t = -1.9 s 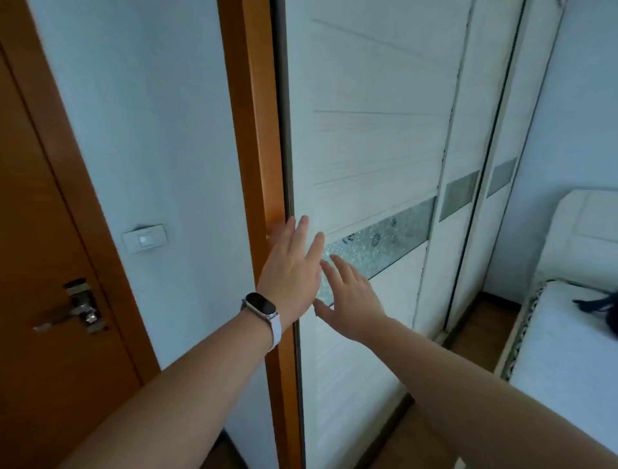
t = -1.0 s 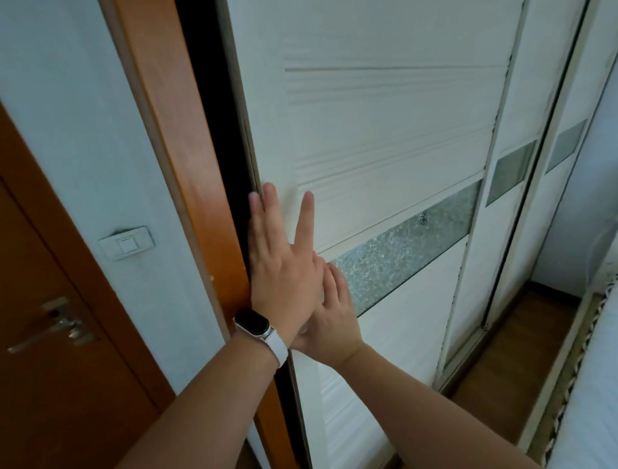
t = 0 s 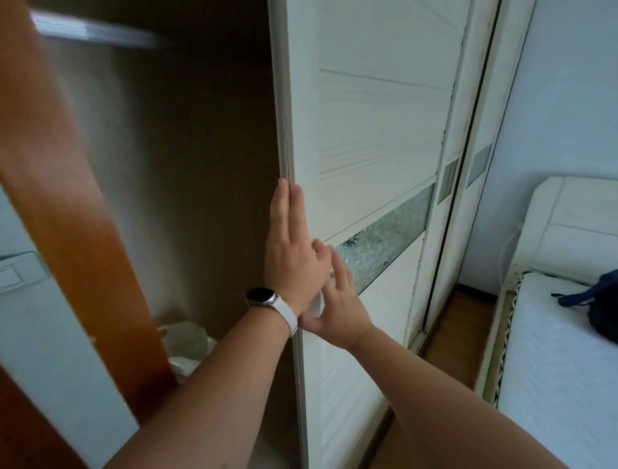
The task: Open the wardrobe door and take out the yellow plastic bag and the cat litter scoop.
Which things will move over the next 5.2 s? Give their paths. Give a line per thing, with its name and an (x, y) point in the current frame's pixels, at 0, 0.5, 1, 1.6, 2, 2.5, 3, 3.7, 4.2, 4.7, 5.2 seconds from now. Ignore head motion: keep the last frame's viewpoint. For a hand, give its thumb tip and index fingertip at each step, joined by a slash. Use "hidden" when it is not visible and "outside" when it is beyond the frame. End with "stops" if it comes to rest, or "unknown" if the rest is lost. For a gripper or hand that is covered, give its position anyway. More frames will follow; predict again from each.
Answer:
white sliding wardrobe door: (375, 193) (397, 181) (415, 177) (426, 174) (428, 173) (409, 342) stops
left hand: (315, 238)/(293, 185) (361, 209)/(348, 166) (396, 191)/(388, 155) (413, 181)/(410, 148) (418, 178)/(415, 147) (374, 209)/(370, 186) (309, 277)/(302, 266) (289, 336)/(277, 326) (297, 363)/(287, 354) (293, 362)/(282, 343) (294, 371)/(285, 362)
right hand: (292, 304)/(312, 251) (335, 269)/(349, 229) (371, 243)/(385, 206) (390, 227)/(399, 200) (397, 223)/(406, 198) (406, 227)/(406, 212) (346, 270)/(341, 258) (321, 316)/(316, 311) (329, 345)/(328, 339) (345, 352)/(345, 340) (351, 352)/(349, 345)

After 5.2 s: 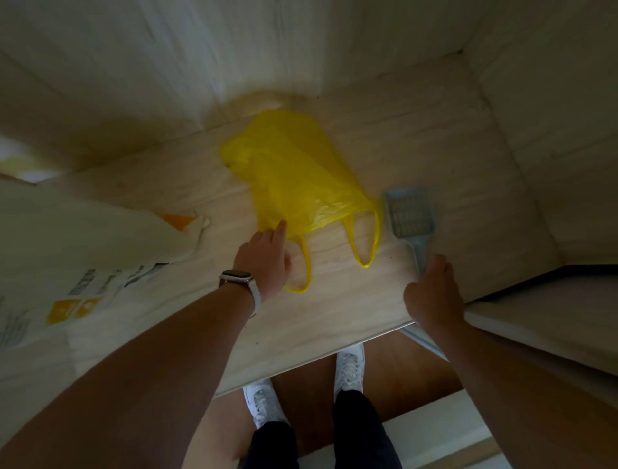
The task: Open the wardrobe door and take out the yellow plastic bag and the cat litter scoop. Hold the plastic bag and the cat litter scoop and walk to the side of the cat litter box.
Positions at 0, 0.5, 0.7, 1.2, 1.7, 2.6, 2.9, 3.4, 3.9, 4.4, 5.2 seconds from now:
yellow plastic bag: (295, 179) (278, 202) (271, 201) (268, 222) (278, 277) outside outside hidden hidden hidden hidden
gray-blue slotted litter scoop: (413, 224) (386, 249) (377, 255) (371, 249) (337, 265) outside hidden hidden hidden hidden hidden
left hand: (287, 254)/(281, 224) (271, 268)/(264, 254) (275, 268)/(264, 244) (265, 270)/(256, 276) (179, 325)/(165, 322) unknown
right hand: (420, 286)/(427, 267) (403, 292)/(407, 295) (392, 301)/(396, 303) (386, 293)/(399, 303) (388, 371)/(405, 395) unknown

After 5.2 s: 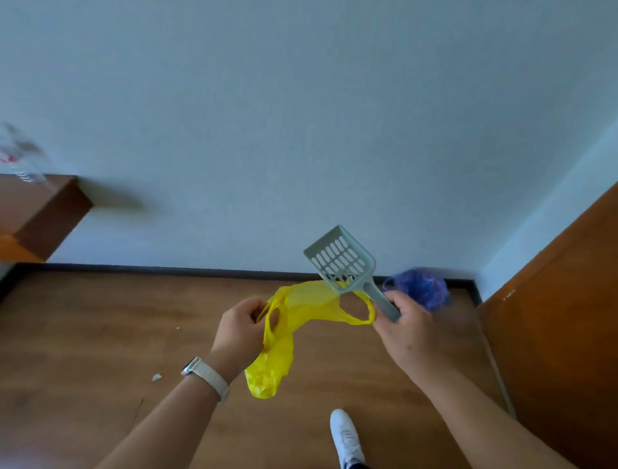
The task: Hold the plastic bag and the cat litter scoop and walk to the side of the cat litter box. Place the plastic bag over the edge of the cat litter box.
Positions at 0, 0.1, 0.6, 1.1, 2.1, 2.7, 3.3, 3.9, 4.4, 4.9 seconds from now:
yellow plastic bag: (288, 319) (275, 299) (145, 281) outside outside outside outside outside outside outside
gray-blue slotted litter scoop: (349, 267) (331, 246) (183, 213) outside outside outside outside outside outside outside
left hand: (275, 313)/(269, 320) (261, 298)/(255, 306) (121, 281)/(120, 295) outside outside outside outside outside outside outside
right hand: (367, 307)/(380, 314) (352, 281)/(360, 287) (215, 231)/(222, 234) outside outside outside outside outside outside outside

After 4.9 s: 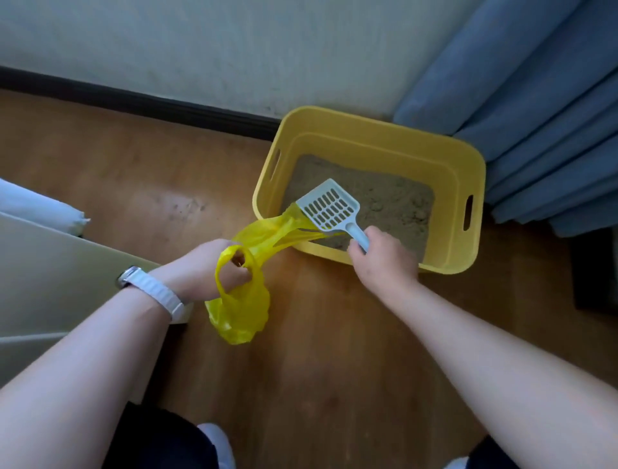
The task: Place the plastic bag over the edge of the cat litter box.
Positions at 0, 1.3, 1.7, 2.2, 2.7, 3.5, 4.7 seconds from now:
yellow plastic bag: (251, 271) (296, 261) (318, 248) (335, 269) (399, 340) (391, 344) (374, 319)
gray-blue slotted litter scoop: (334, 211) (349, 241) stops
left hand: (248, 272)/(237, 275) (292, 258)/(275, 252) unknown
right hand: (359, 237)/(367, 247) (368, 234)/(364, 205) (362, 243)/(362, 238) (384, 259)/(394, 260) (401, 250)/(422, 264) (424, 319)/(426, 319) (389, 334)/(385, 325)

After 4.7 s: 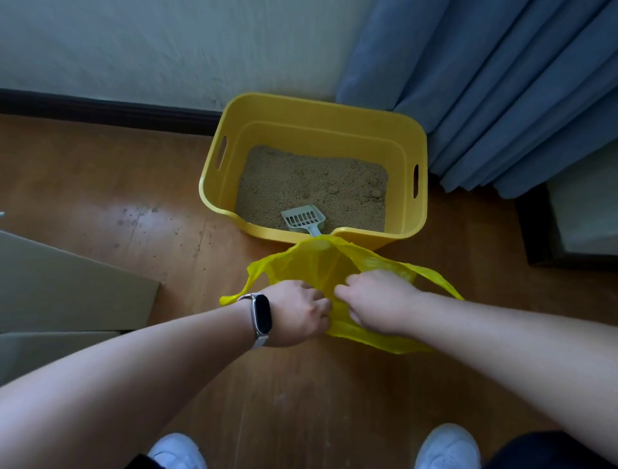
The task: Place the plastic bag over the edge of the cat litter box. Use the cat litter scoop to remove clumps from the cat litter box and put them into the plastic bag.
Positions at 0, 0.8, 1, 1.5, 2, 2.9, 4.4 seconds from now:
yellow plastic bag: (333, 290) (332, 304) (323, 294) (326, 304) (311, 288) (300, 287) (294, 283)
left hand: (308, 320)/(303, 323) (296, 313)/(308, 279) (306, 302)/(309, 266) (316, 304)/(319, 273) (268, 316)/(285, 260) (269, 315)/(256, 259) (243, 222)/(239, 215)
right hand: (349, 303)/(345, 296) (376, 343)/(347, 301) (367, 325)/(347, 279) (340, 302)/(338, 282) (356, 325)/(358, 270) (334, 313)/(339, 267) (318, 233)/(328, 232)

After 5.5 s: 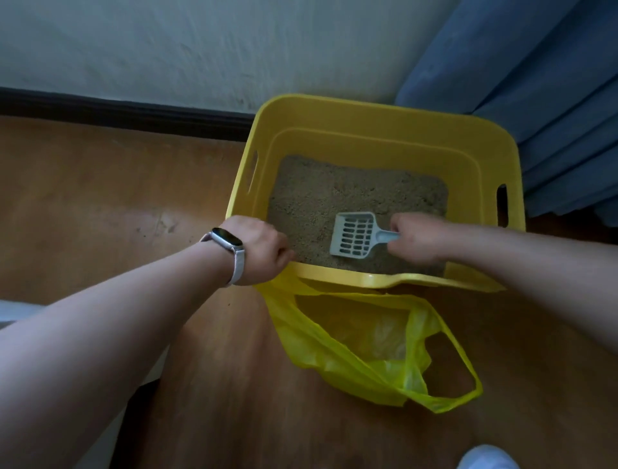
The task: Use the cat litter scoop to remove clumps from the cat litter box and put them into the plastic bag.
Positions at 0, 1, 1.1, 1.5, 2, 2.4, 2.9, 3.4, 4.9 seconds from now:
gray-blue slotted litter scoop: (361, 235) (429, 248) (436, 241) (425, 247) (379, 251) (347, 250) (309, 245) (331, 219) (382, 206)
left hand: (299, 244)/(279, 251) (296, 264)/(280, 253) (293, 264)/(278, 255) (292, 262)/(275, 257) (291, 260)/(273, 257) stops
right hand: (389, 243)/(392, 241) (451, 244)/(458, 241) (457, 237)/(467, 232) (442, 246)/(446, 242) (395, 257)/(410, 261) (358, 256)/(372, 257) (326, 256)/(334, 253) (350, 234)/(358, 236) (403, 233)/(415, 240)

